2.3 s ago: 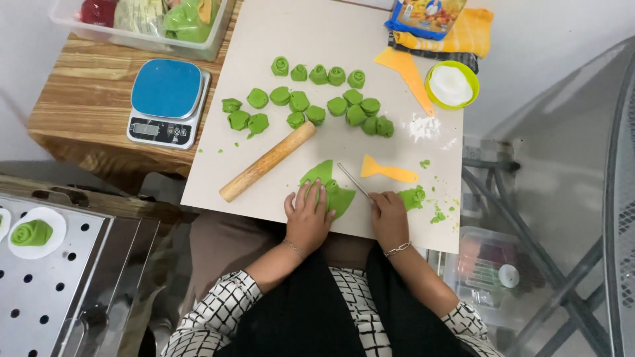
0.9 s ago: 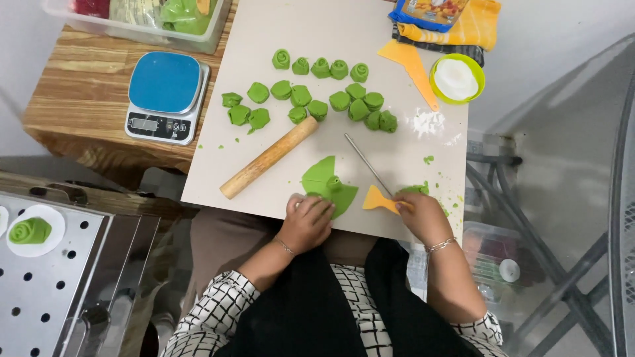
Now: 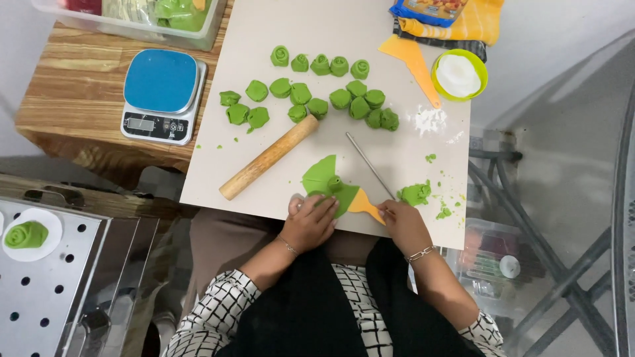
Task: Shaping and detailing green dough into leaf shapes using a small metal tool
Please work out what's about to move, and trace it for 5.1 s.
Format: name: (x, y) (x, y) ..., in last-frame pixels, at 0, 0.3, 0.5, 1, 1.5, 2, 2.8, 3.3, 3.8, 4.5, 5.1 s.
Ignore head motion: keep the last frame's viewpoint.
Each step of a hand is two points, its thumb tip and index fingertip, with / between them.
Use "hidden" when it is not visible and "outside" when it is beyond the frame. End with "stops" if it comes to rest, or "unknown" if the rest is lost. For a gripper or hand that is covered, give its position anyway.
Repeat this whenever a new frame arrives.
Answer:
small orange plastic scraper: (372, 209) (372, 207) (376, 201) (368, 208) (362, 208) (361, 203) (370, 193) (385, 188) (376, 196) (358, 141) (340, 140)
left hand: (335, 219)/(337, 204) (335, 218)/(337, 204) (335, 218)/(337, 204) (334, 220)/(335, 205) (332, 218)/(334, 206) (343, 212)/(337, 200) (346, 208)/(348, 204) (347, 226)/(350, 210) (345, 231)/(348, 214) (321, 193)/(320, 177) (322, 194)/(320, 181)
right hand: (379, 213)/(377, 210) (380, 208)/(378, 206) (386, 202)/(383, 199) (372, 208)/(369, 204) (365, 205)/(362, 203) (367, 202)/(364, 200) (378, 192)/(375, 188) (397, 189)/(393, 186) (384, 194)/(381, 192) (364, 133)/(362, 136) (342, 129)/(343, 134)

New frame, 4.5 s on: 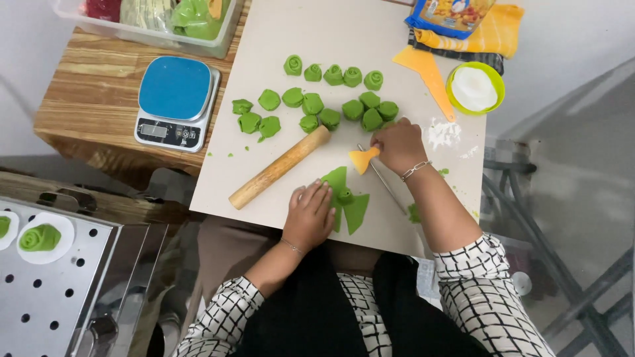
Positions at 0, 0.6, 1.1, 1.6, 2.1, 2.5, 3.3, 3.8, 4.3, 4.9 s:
small orange plastic scraper: (371, 154) (353, 152) (342, 158) (337, 163) (346, 165) (346, 165) (364, 161) (364, 167) (395, 179) (418, 174)
right hand: (377, 146)/(375, 148) (355, 141)/(355, 145) (343, 145)/(346, 151) (332, 160)/(335, 164) (342, 160)/(346, 163) (344, 157)/(348, 163) (370, 152)/(371, 153) (373, 159)/(372, 160) (419, 184)/(418, 180) (437, 186)/(440, 183)

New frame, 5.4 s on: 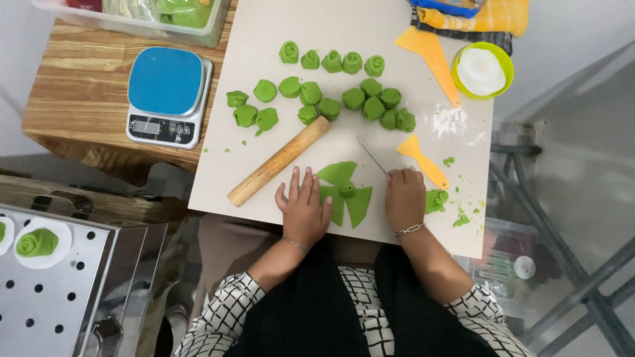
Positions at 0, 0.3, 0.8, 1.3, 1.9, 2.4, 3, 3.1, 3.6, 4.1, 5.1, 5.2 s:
thin metal rod: (385, 172) (381, 171) (357, 173) (358, 165) (357, 165) (354, 164) (356, 169) (357, 168) (357, 167) (356, 164) stops
left hand: (328, 197)/(316, 178) (327, 197)/(314, 174) (334, 204)/(333, 184) (336, 202)/(336, 183) (349, 208)/(338, 185) (350, 202)/(335, 180) (349, 207)/(335, 187) (349, 206)/(336, 184) (353, 204)/(334, 179) (354, 207)/(334, 180) (355, 201)/(333, 174) (355, 200)/(333, 174)
right hand: (391, 177)/(393, 176) (395, 175)/(393, 175) (367, 177)/(360, 178) (365, 176)/(357, 176) (367, 183)/(359, 178) (368, 184)/(356, 174) (367, 185)/(358, 180) (368, 186)/(357, 177) (369, 182)/(356, 173) (371, 184)/(358, 175) (371, 182)/(357, 170) (371, 181)/(357, 170)

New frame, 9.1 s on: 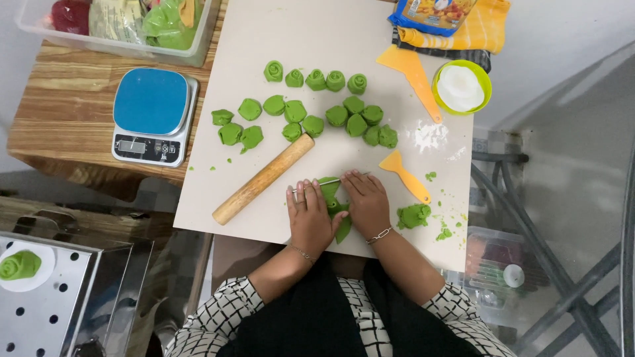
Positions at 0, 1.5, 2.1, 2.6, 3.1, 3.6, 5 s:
thin metal rod: (330, 182) (328, 183) (329, 199) (327, 197) (327, 193) (326, 192) (323, 187)
left hand: (348, 211)/(316, 183) (344, 210)/(317, 181) (348, 227)/(320, 202) (351, 228)/(320, 202) (353, 229)/(321, 196) stops
right hand: (354, 192)/(342, 178) (358, 179)/(349, 179) (356, 189)/(347, 191) (357, 197)/(345, 186) (355, 196)/(347, 186) (361, 197)/(348, 185) (362, 197)/(345, 178)

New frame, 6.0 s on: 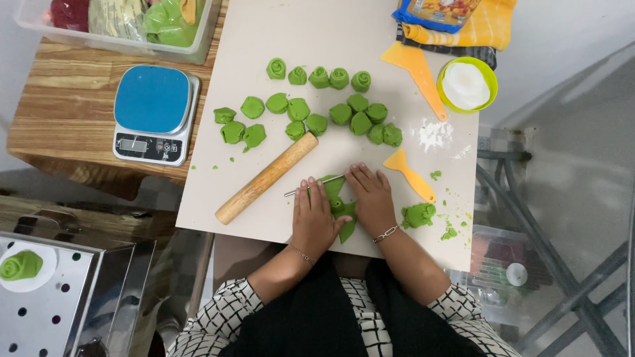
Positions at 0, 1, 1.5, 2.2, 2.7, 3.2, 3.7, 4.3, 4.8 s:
thin metal rod: (325, 181) (324, 179) (336, 187) (345, 214) (343, 217) (345, 214) (344, 215) stops
left hand: (354, 219)/(321, 184) (346, 203)/(316, 177) (315, 198)/(320, 186) (326, 232)/(332, 229) (327, 231)/(332, 230) (327, 234)/(338, 227) stops
right hand: (364, 193)/(347, 173) (361, 181)/(346, 171) (372, 176)/(359, 179) (369, 194)/(359, 198) (362, 199)/(356, 200) (361, 199)/(354, 201) (369, 211)/(353, 201) (372, 211)/(354, 203) (368, 209)/(347, 200)

